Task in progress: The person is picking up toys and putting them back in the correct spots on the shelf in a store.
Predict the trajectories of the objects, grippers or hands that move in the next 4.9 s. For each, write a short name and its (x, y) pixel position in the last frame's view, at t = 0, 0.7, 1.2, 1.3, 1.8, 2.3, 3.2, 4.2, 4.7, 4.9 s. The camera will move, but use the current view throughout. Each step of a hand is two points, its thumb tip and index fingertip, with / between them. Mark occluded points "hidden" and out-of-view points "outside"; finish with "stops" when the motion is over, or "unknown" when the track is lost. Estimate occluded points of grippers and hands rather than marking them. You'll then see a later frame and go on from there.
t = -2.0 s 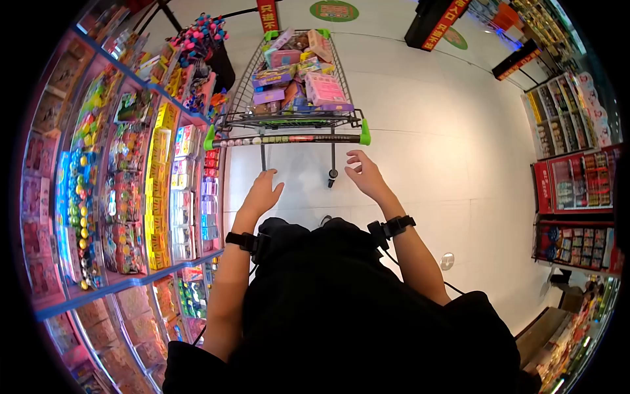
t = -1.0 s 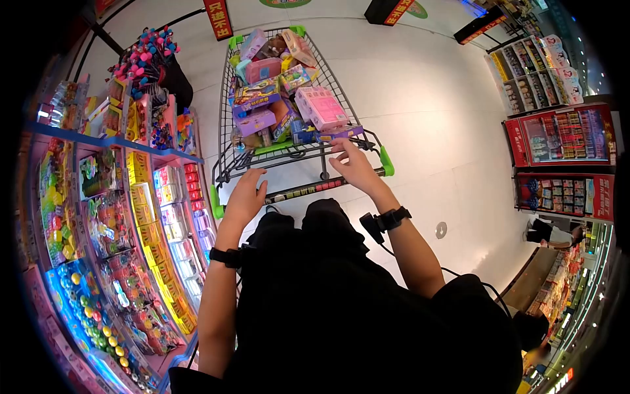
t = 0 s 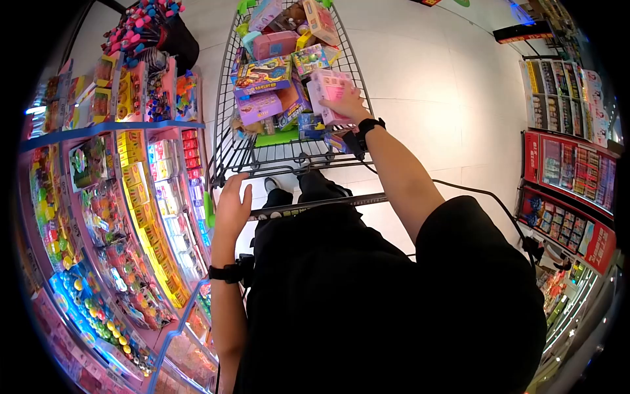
large pink toy box: (333, 96) (276, 100) (276, 100) (276, 100) (276, 100) (276, 100) (276, 100) (276, 100) (275, 81) (260, 114)
small blue toy box: (311, 125) (311, 125) (311, 125) (311, 125) (311, 125) (311, 125) (315, 95) (341, 66) stops
left hand: (248, 187)/(246, 176) (268, 169)/(265, 159) (264, 176)/(262, 166) (265, 177)/(263, 167) (265, 176)/(263, 165) (267, 176)/(265, 164) (271, 180)/(268, 167) stops
right hand: (319, 105)/(346, 81) (315, 125)/(321, 111) (320, 109)/(318, 89) (323, 114)/(330, 89) (327, 113)/(327, 95) (330, 121)/(332, 107) (319, 101)/(323, 81) (307, 110)/(311, 87) (287, 88)/(286, 87) (294, 105)/(298, 101)

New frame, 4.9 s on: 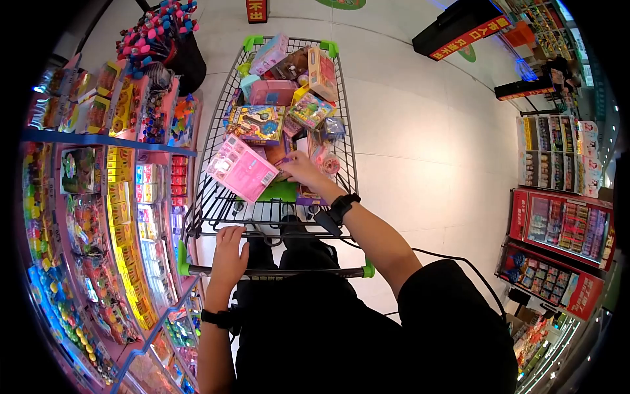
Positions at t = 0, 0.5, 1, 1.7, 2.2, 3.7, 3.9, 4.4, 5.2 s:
multicolored square toy box: (310, 110) (307, 114) (286, 173) (287, 180) (287, 180) hidden hidden hidden hidden
yellow box with popsicle pictures: (323, 110) (323, 110) (323, 110) (320, 107) (316, 107) (192, 318) (196, 334) (184, 359) (195, 352)
left hand: (245, 245)/(243, 230) (246, 245)/(244, 230) (253, 211)/(246, 198) (251, 234)/(248, 219) (253, 233)/(250, 217) (190, 358)/(183, 347) (196, 370)/(190, 361) (199, 387)/(189, 384) (213, 386)/(193, 383)
right hand: (279, 166)/(285, 160) (299, 126)/(302, 105) (308, 174)/(294, 167) (300, 126)/(302, 111) (302, 126)/(302, 117) (190, 341)/(184, 333) (194, 360)/(190, 351) (193, 379)/(187, 367) (204, 378)/(190, 367)

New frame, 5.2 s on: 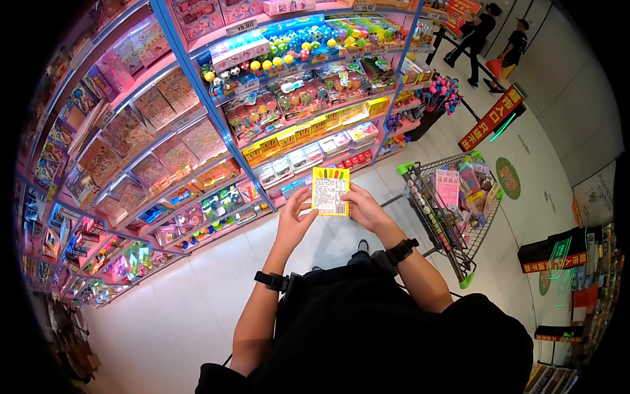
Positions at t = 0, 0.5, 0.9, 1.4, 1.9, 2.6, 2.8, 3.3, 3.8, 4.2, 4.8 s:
yellow box with popsicle pictures: (331, 192) (319, 193) (304, 205) (317, 191) (296, 182) (287, 209) (286, 204) (283, 165) (288, 159) (270, 148) (268, 145)
left hand: (317, 212)/(306, 187) (310, 215)/(303, 195) (291, 199)/(301, 200) (307, 185)/(307, 182) (286, 178)/(286, 178) (280, 207)/(279, 206) (279, 204)/(277, 203) (269, 165)/(265, 153) (261, 155)/(258, 143) stops
right hand: (343, 196)/(335, 182) (329, 199)/(325, 183) (326, 204)/(325, 193) (333, 184)/(331, 181) (306, 171)/(304, 171) (291, 204)/(292, 202) (290, 198)/(291, 190) (287, 163)/(287, 157) (295, 159)/(293, 152) (277, 146)/(273, 140) (274, 146)/(270, 140)

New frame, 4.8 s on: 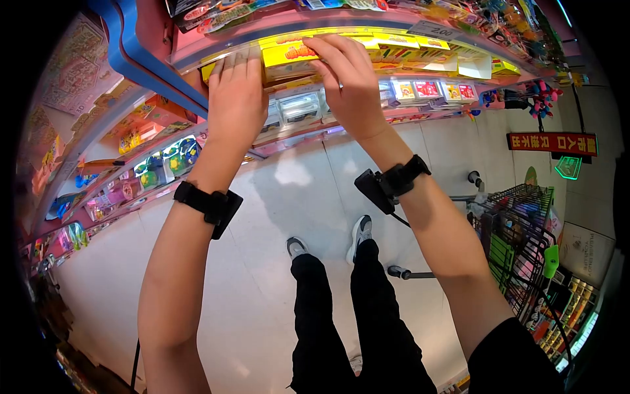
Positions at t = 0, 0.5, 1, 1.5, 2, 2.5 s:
left hand: (259, 83)/(256, 55) (262, 85)/(257, 54) (266, 84)/(261, 48) (278, 73)/(259, 70) (277, 155)/(279, 136) (316, 284)/(301, 264)
right hand: (316, 65)/(309, 43) (317, 64)/(308, 46) (306, 108)/(295, 78) (340, 166)/(337, 144) (364, 196)/(361, 180) (350, 253)/(344, 243)

